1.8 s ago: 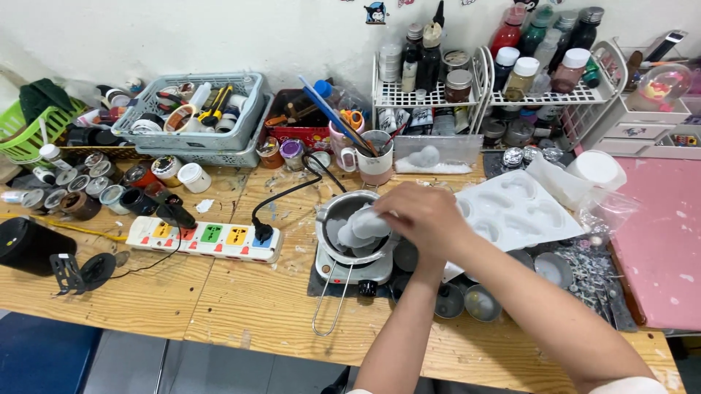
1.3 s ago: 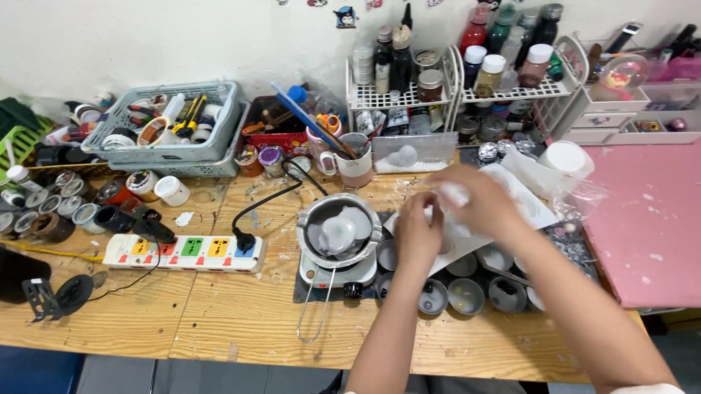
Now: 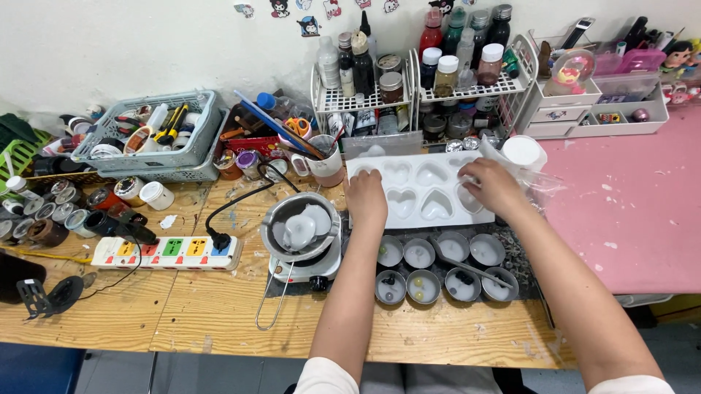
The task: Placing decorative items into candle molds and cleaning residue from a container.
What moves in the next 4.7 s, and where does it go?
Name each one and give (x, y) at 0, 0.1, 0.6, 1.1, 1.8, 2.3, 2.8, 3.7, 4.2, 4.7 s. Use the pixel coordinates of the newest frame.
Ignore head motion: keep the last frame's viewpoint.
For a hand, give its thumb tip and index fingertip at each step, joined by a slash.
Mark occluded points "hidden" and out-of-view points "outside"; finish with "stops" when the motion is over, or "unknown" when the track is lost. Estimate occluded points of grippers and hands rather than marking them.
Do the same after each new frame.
small round metal candle tin: (418, 253) (418, 253) (418, 253) (418, 253) (416, 251) (407, 235) (404, 223) (384, 233) stops
metal spoon: (468, 267) (468, 267) (468, 267) (468, 267) (445, 236) (465, 235) (423, 229) (395, 231) (396, 231) (390, 237)
left hand: (375, 182)/(377, 177) (371, 191)/(372, 188) (405, 232)/(406, 209) (412, 235)/(408, 226) (409, 273)/(414, 231) (419, 254)/(403, 217) (418, 243)/(406, 206) (366, 217)/(387, 220) (366, 218)/(386, 218) (365, 218)/(381, 222)
right hand: (465, 186)/(462, 176) (464, 189)/(459, 178) (475, 196)/(470, 186) (458, 221)/(463, 209) (442, 245)/(439, 228) (469, 235)/(456, 222) (436, 243)/(431, 229) (417, 239)/(410, 229) (417, 237)/(414, 229) (410, 245)/(408, 237)

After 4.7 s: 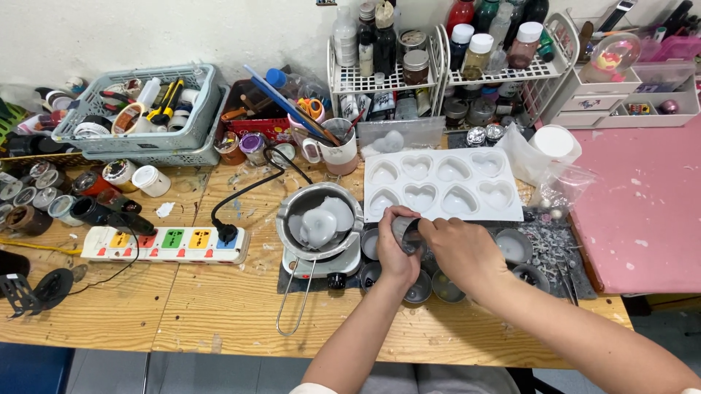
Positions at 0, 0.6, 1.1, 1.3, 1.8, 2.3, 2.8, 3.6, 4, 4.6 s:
small round metal candle tin: (406, 233) (421, 230) (417, 232) (417, 232) (415, 231) (416, 224) (416, 223) (418, 222) (413, 225) (414, 228)
metal spoon: (415, 233) (428, 230) (423, 231) (422, 232) (418, 235) (423, 222) (384, 196) (426, 224) (420, 223) hidden
left hand: (387, 211)/(406, 216) (403, 205)/(424, 218) (398, 210)/(418, 217) (400, 212)/(418, 219) (396, 212)/(414, 220) (394, 211)/(413, 213) (403, 206)/(421, 216) (393, 206)/(419, 208) (387, 211)/(411, 210) (394, 212)/(417, 219)
right hand: (440, 242)/(438, 235) (458, 236)/(455, 226) (453, 239)/(450, 233) (449, 241)/(445, 233) (443, 241)/(441, 234) (418, 226)/(438, 228) (344, 217)/(376, 198) (441, 231)/(451, 222) (454, 231)/(449, 223) (449, 238)/(443, 229)

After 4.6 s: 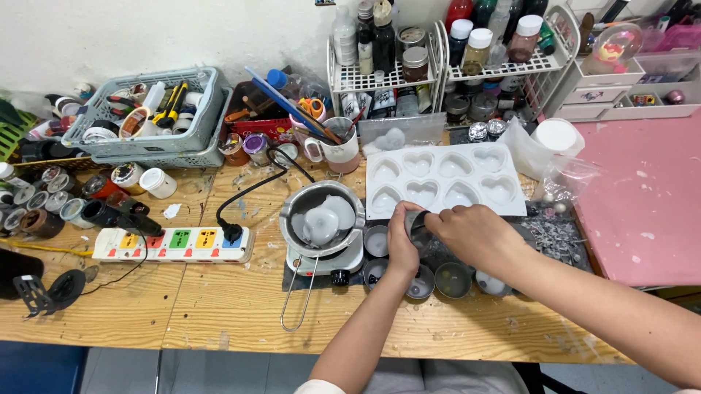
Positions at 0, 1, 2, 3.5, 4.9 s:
metal spoon: hidden (428, 218) hidden (419, 227) (374, 194)
left hand: (397, 209)/(420, 216) (395, 207)/(418, 208) (392, 202)/(422, 207) (390, 211)/(416, 217) (405, 207)/(412, 204)
right hand: (452, 234)/(446, 225) (429, 223)/(444, 228) (439, 214)/(447, 204) (446, 238)/(442, 231) (335, 208)/(364, 190)

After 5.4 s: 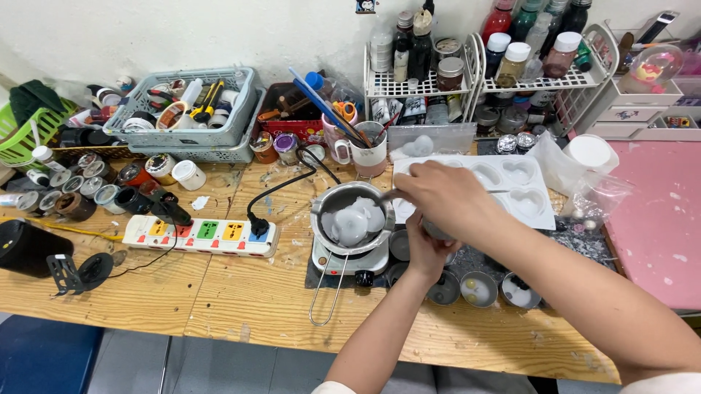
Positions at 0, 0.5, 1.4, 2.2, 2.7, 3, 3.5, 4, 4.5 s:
metal spoon: (400, 195) (460, 227) (451, 235) (455, 237) (453, 228) (408, 208) (411, 196) (461, 224) (462, 218)
left hand: (415, 206)/(444, 221) (418, 209)/(445, 212) (419, 221)/(444, 221) (430, 213)/(452, 229) (420, 210)/(445, 215) (424, 215)/(440, 228) (434, 209)/(447, 229) (421, 211)/(446, 210) (435, 228)/(444, 208)
right hand: (403, 196)/(406, 184) (499, 234)/(479, 219) (482, 245)/(478, 239) (465, 249)/(472, 244) (452, 232)/(464, 255) (407, 205)/(418, 218) (377, 207)/(391, 187) (467, 230)/(483, 223) (481, 228)/(493, 227)

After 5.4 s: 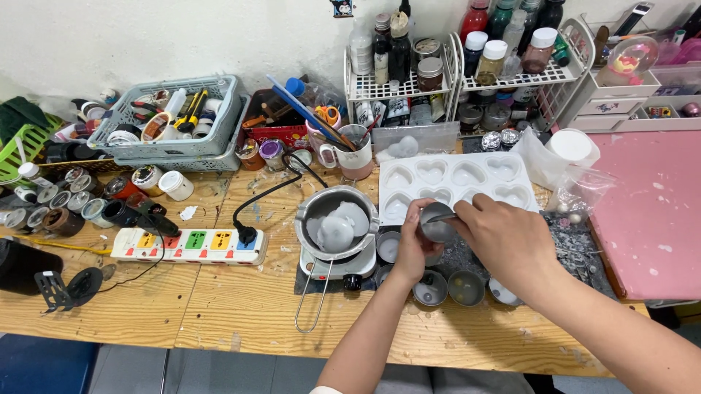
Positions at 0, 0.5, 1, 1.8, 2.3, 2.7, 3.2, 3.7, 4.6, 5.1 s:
small round metal candle tin: (437, 222) (430, 224) (420, 226) (432, 232) (433, 238) (439, 228) (427, 222) hidden hidden hidden
metal spoon: (448, 217) (437, 222) (425, 222) (432, 229) (432, 242) (432, 233) (431, 221) (385, 195) stops
left hand: (412, 208)/(435, 208) (409, 218)/(431, 207) (390, 222)/(418, 207) (415, 210)/(445, 221) (428, 219)/(443, 236) (418, 210)/(445, 223) (400, 210)/(429, 214) (419, 210)/(432, 225) stops
right hand: (454, 226)/(472, 222) (467, 233)/(463, 224) (457, 236)/(456, 231) (464, 240)/(461, 236) (463, 252)/(460, 243) (464, 246)/(459, 238) (429, 223)/(451, 234) (351, 229)/(375, 195) (348, 217)/(377, 191) (363, 216)/(373, 187)

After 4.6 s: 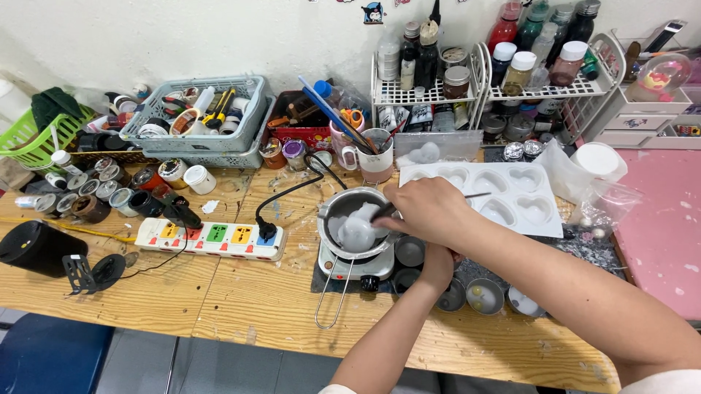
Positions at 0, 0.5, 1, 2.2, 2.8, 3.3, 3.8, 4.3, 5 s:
metal spoon: (416, 205) (415, 202) (465, 224) (452, 240) (453, 239) (463, 240) stops
left hand: (440, 220)/(455, 243) (443, 219)/(458, 238) (420, 216)/(457, 224) (419, 227)/(450, 228) (428, 218)/(458, 227) (431, 220)/(466, 227) (433, 222)/(466, 229) (438, 235)/(459, 229) (428, 218)/(461, 226)
right hand: (375, 222)/(404, 199) (390, 223)/(401, 194) (475, 230)/(482, 220) (486, 244)/(481, 237) (486, 251)/(474, 237) (495, 252)/(491, 246) (502, 247)/(500, 241) (492, 255)/(488, 247) (489, 248)/(484, 234)

